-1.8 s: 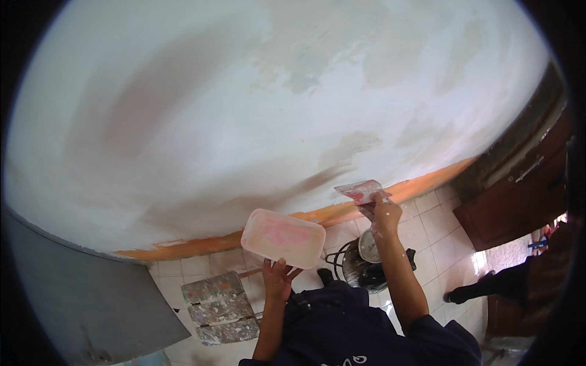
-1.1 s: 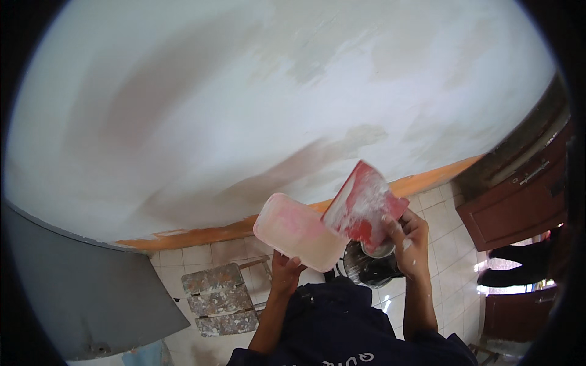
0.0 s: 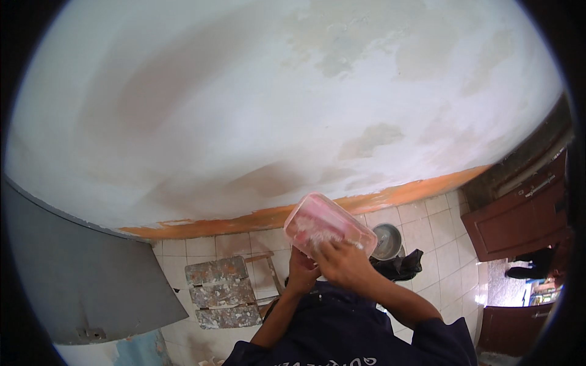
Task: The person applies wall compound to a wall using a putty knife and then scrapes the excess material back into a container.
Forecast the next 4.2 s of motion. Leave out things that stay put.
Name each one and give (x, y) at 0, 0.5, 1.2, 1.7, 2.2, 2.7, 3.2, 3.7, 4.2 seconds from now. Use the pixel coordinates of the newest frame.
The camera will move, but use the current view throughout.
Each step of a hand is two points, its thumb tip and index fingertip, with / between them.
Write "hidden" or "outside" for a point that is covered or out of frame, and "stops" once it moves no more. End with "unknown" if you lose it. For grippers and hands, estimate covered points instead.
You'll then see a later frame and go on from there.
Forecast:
pink plastic container: (327, 225) (319, 228) (324, 232) (327, 236) (327, 237) (325, 235) (320, 234) stops
red putty knife: (322, 238) (329, 238) (326, 253) (334, 236) (342, 248) (333, 248) (336, 243) (334, 247) (332, 254)
right hand: (326, 264)/(315, 248) (344, 256)/(337, 243) (346, 264)/(340, 251) (352, 239)/(354, 233) (363, 261)/(364, 246) (353, 262)/(353, 252) (354, 255)/(359, 247) (352, 258)/(356, 251) (356, 265)/(354, 260)

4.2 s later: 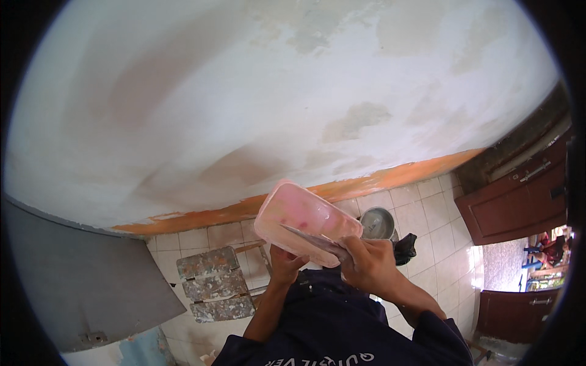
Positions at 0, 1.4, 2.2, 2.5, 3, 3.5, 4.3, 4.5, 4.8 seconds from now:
pink plastic container: (306, 222) (303, 221) (300, 218) (302, 219) (307, 216) (303, 221) (333, 193) (323, 191) (315, 191)
red putty knife: (319, 242) (313, 236) (307, 240) (310, 230) (304, 240) (318, 218) (425, 114) (427, 66) (428, 134)
left hand: (308, 256)/(293, 224) (308, 253)/(288, 218) (305, 251)/(287, 219) (309, 251)/(291, 219) (310, 250)/(289, 221) (306, 249)/(292, 222) (329, 219)/(316, 200) (322, 216)/(307, 197) (316, 219)/(299, 199)
right hand: (345, 252)/(342, 247) (338, 247)/(338, 242) (332, 249)/(333, 244) (337, 237)/(334, 228) (316, 249)/(320, 238) (334, 225)/(337, 219) (437, 119)/(431, 116) (457, 57)/(450, 61) (439, 139)/(432, 138)

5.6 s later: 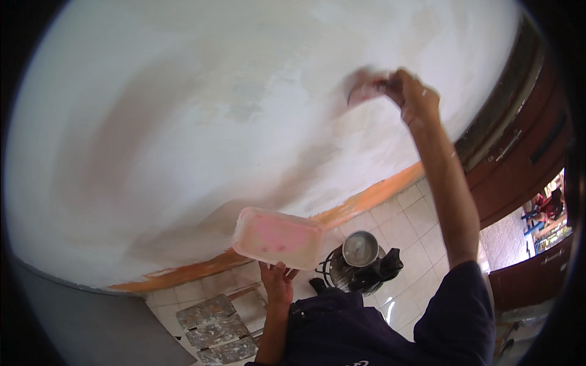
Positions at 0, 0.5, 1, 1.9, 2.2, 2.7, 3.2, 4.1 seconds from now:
pink plastic container: (278, 239) (283, 238) (287, 243) (301, 249) (299, 249) (299, 243) (294, 243) (282, 244)
red putty knife: (366, 91) (376, 107) (312, 232) (299, 251) (322, 233) (346, 218) (356, 124) (385, 141)
left hand: (283, 263)/(266, 247) (288, 263)/(271, 246) (296, 271)/(275, 247) (307, 278)/(285, 252) (305, 272)/(287, 255) (301, 267)/(289, 251) (296, 265)/(284, 249) (285, 265)/(274, 252)
right hand: (398, 72)/(392, 76) (399, 103)/(397, 109) (344, 239)/(333, 224) (321, 252)/(317, 243) (342, 227)/(340, 226) (366, 226)/(361, 224) (381, 115)/(374, 113) (401, 147)/(395, 142)

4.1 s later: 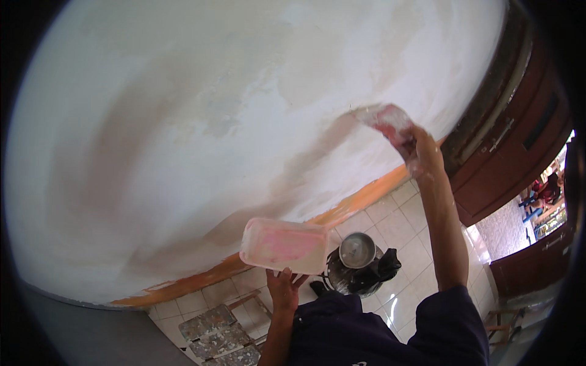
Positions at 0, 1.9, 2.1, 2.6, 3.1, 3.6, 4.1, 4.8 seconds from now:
pink plastic container: (284, 245) (283, 241) (281, 241) (279, 239) (274, 243) (275, 242) (269, 243) (267, 246)
red putty knife: (388, 123) (400, 89) (392, 116) (400, 128) (420, 85) (384, 53) (371, 91) (369, 93)
left hand: (288, 268)/(275, 255) (288, 263)/(274, 251) (287, 263)/(272, 252) (286, 262)/(270, 253) (280, 265)/(263, 256) (281, 264)/(266, 254) (276, 266)/(263, 257) (272, 268)/(261, 259)
right hand: (405, 127)/(398, 123) (423, 98)/(416, 98) (411, 113)/(404, 113) (419, 131)/(412, 131) (441, 88)/(431, 83) (414, 40)/(408, 44) (396, 78)/(386, 80) (397, 80)/(390, 85)

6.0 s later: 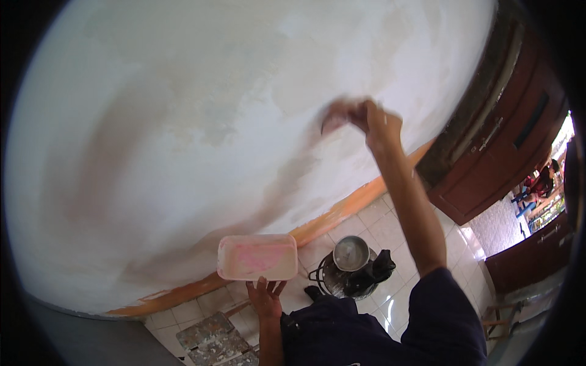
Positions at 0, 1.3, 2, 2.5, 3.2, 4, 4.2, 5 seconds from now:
red putty knife: (340, 116) (349, 81) (374, 83) (348, 96) (355, 65) (380, 70) (373, 151) (345, 140)
right hand: (363, 102)/(358, 106) (378, 63)/(372, 67) (393, 93)/(386, 95) (380, 84)/(374, 87) (391, 56)/(385, 61) (406, 72)/(399, 73) (391, 145)/(389, 147) (364, 132)/(358, 137)

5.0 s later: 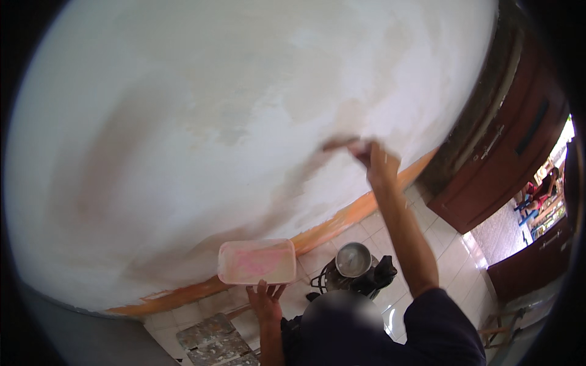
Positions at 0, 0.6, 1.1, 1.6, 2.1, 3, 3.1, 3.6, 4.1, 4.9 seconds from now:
pink plastic container: (257, 262) (261, 261) (264, 262) (267, 264) (277, 271) (257, 284) (255, 285) (244, 288) (233, 291) (254, 281)
red putty knife: (351, 147) (354, 157) (388, 158) (350, 198) (356, 196) (364, 31) (321, 51) (284, 105) (248, 228) (256, 289)
left hand: (261, 281)/(256, 274) (264, 281)/(257, 273) (265, 281)/(261, 273) (267, 284)/(262, 273) (270, 292)/(273, 272) (250, 306)/(254, 288) (253, 307)/(254, 289) (243, 308)/(247, 294) (234, 311)/(229, 292) (268, 306)/(250, 285)
right hand: (369, 140)/(363, 145) (372, 148)/(363, 154) (404, 169)/(400, 168) (369, 209)/(363, 206) (377, 205)/(370, 201) (383, 67)/(386, 50) (343, 88)/(339, 76) (296, 144)/(293, 125) (270, 248)/(269, 238) (283, 310)/(270, 301)

